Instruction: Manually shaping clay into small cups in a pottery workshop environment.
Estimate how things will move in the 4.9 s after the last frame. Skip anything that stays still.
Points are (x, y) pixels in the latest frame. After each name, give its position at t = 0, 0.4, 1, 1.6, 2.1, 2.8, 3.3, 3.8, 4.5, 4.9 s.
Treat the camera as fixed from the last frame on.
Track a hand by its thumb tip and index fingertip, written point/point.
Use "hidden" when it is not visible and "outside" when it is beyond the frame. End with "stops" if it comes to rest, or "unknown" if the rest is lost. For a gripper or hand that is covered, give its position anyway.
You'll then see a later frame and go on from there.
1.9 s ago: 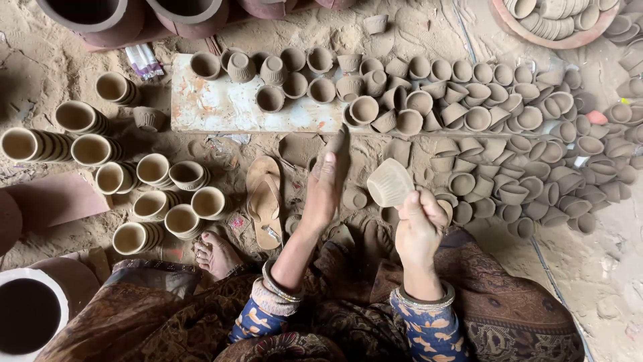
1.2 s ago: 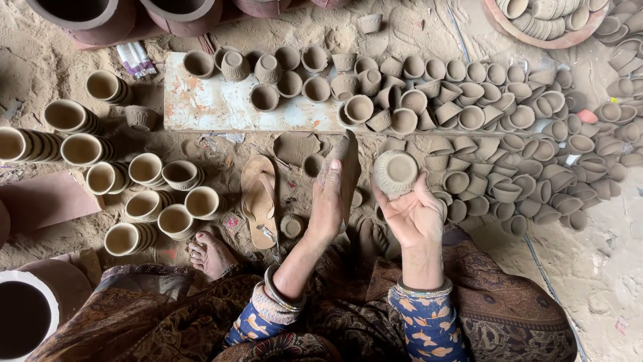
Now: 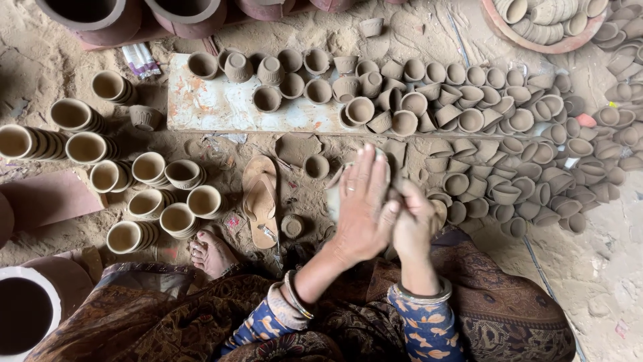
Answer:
small ribbed clay cup: hidden hidden (352, 194) (357, 189) (379, 176) (368, 176) (377, 186) (365, 208) (346, 241) (351, 238)
flat slab of grey clay: (340, 196) (389, 171) (338, 164) (294, 159) (323, 163) (345, 184) (354, 169) (385, 198) (336, 170) (334, 186)
left hand: (387, 195)/(374, 149) (388, 198)/(376, 157) (339, 168)/(329, 133) (287, 144)/(283, 117) (310, 155)/(314, 127) (331, 160)/(364, 153) (337, 165)/(359, 144) (402, 218)/(401, 168) (334, 158)/(334, 126) (313, 182)/(315, 131)
right hand: (389, 191)/(383, 177) (385, 189)/(380, 180) (366, 203)/(364, 207) (379, 191)/(364, 177) (405, 177)/(390, 162) (363, 206)/(364, 178) (402, 187)/(393, 190) (431, 191)/(402, 195) (384, 212)/(372, 234) (376, 208)/(374, 236)

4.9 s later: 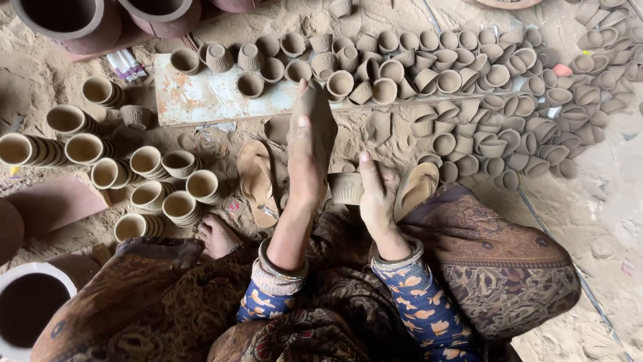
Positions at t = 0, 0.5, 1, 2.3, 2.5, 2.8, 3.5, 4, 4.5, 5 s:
small ribbed clay cup: (347, 188) (368, 174) (340, 185) hidden hidden hidden hidden hidden hidden hidden
flat slab of grey clay: (321, 126) (304, 124) (329, 121) (344, 125) (340, 126) (365, 137) (351, 168) (337, 163) (327, 159) (338, 162)
left hand: (300, 116)/(301, 81) (285, 121)/(286, 80) (335, 119)/(335, 102) (348, 132)/(336, 108) (341, 123)/(330, 102) (377, 164)/(376, 117) (347, 155)/(347, 120) (323, 145)/(324, 125) (323, 142)/(332, 128) (335, 160)/(347, 140)
right hand: (366, 156)/(368, 185) (395, 144)/(388, 156) (367, 165)/(358, 176) (355, 138)/(348, 147) (338, 146)/(340, 156) (353, 149)/(348, 137) (326, 160)/(318, 173) (324, 154)/(321, 166) (322, 167)/(328, 176) (327, 171)/(327, 176)

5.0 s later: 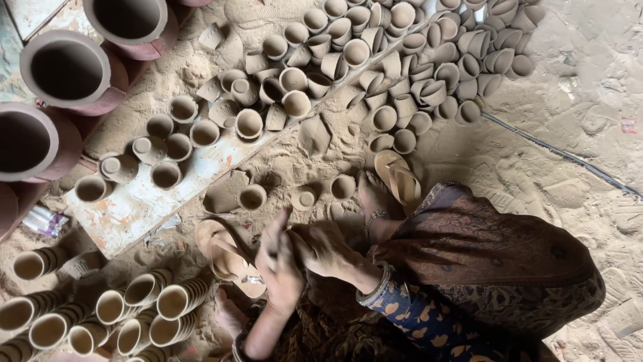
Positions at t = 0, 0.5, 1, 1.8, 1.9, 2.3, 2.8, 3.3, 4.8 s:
small ribbed clay cup: hidden hidden (346, 216) (352, 201) (349, 198) (323, 189) (337, 185) (329, 188) hidden
flat slab of grey clay: (292, 246) (309, 247) (274, 232) (256, 213) (260, 213) (298, 234) (307, 236) (301, 230) (271, 245)
left hand: (288, 244)/(287, 218) (264, 229)/(265, 206) (254, 213)/(265, 196) (261, 215)/(262, 193) (266, 217)/(265, 193) (280, 220)/(287, 203) (301, 227)/(301, 200) (287, 226)/(295, 208) (321, 234)/(299, 193)
right hand: (290, 246)/(294, 241) (284, 242)/(291, 242) (353, 190)/(319, 206) (375, 173)/(329, 189) (373, 172)/(329, 184) (350, 193)/(317, 161) (361, 177)/(321, 157) (353, 179)/(313, 160) (304, 231)/(302, 189)

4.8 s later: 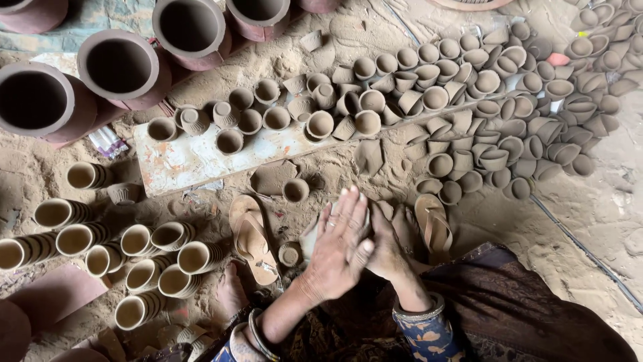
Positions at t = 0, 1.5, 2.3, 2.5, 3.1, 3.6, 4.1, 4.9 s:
small ribbed clay cup: hidden (335, 238) (341, 193) (358, 176) (363, 163) (357, 188) (274, 229) (224, 222)
flat slab of grey clay: (320, 233) (305, 197) (308, 188) (322, 183) (302, 192) (263, 168) (172, 218) (111, 269)
left hand: (371, 242)/(361, 196) (301, 195)/(305, 166) (298, 184)/(320, 179) (305, 174)/(329, 176) (276, 171)/(294, 171) (253, 142)/(265, 131) (134, 197)/(153, 176) (45, 270)/(90, 241)
right hand: (346, 234)/(358, 195) (322, 254)/(330, 215) (371, 186)/(339, 182) (379, 186)/(343, 184) (374, 177)/(354, 170) (382, 171)/(335, 170) (280, 236)/(273, 212) (228, 208)/(227, 208)

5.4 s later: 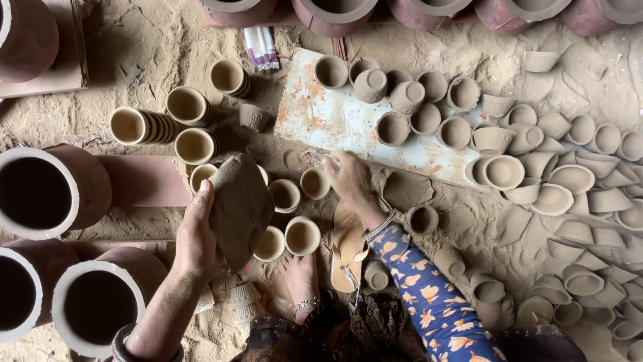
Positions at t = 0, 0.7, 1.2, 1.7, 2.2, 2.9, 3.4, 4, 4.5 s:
small ribbed clay cup: (331, 71) (319, 127) (476, 245) (505, 270) (468, 285) (537, 317) (551, 312) (523, 311) (528, 316)
flat slab of grey clay: (241, 209) (274, 203) (373, 256) (427, 294) (444, 286) (478, 276) (466, 289) outside (520, 352)
left hand: (204, 184)/(234, 172) (242, 178)/(269, 173) (344, 207)/(369, 205) (403, 242)/(416, 244) (419, 244)/(431, 248) (443, 244)/(455, 243) (432, 275)/(446, 263) (465, 346)/(500, 299) (461, 337)/(506, 293)
right hand: (326, 161)/(333, 164) (334, 139)/(332, 130) (511, 250)/(509, 248) (526, 282)/(514, 280) (477, 306)/(474, 299) (487, 325)/(543, 297) (505, 303)/(564, 289) (496, 305)/(521, 292) (496, 304)/(528, 294)

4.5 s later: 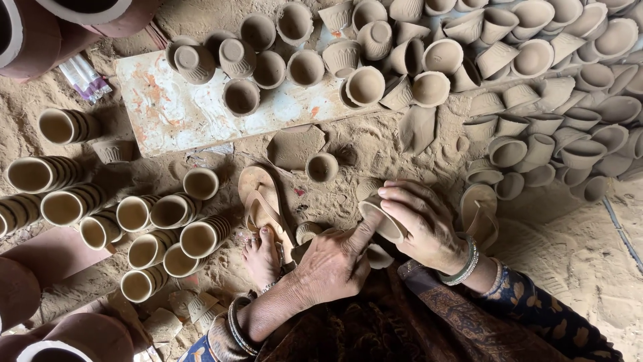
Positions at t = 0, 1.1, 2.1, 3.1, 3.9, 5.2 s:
small ribbed clay cup: (383, 218) (389, 198) (388, 206) (377, 212) (373, 211) (379, 208)
flat slab of grey clay: (374, 257) (260, 221) stops
left hand: (358, 262)/(375, 204) (334, 205)/(340, 186) (355, 214)/(361, 205) (363, 227)/(372, 206) (361, 227)/(369, 211) (325, 203)/(325, 199)
right hand: (379, 217)/(385, 197) (382, 209)/(398, 171) (376, 215)/(390, 178) (373, 219)/(373, 187) (372, 222)/(370, 188) (371, 217)/(381, 181)

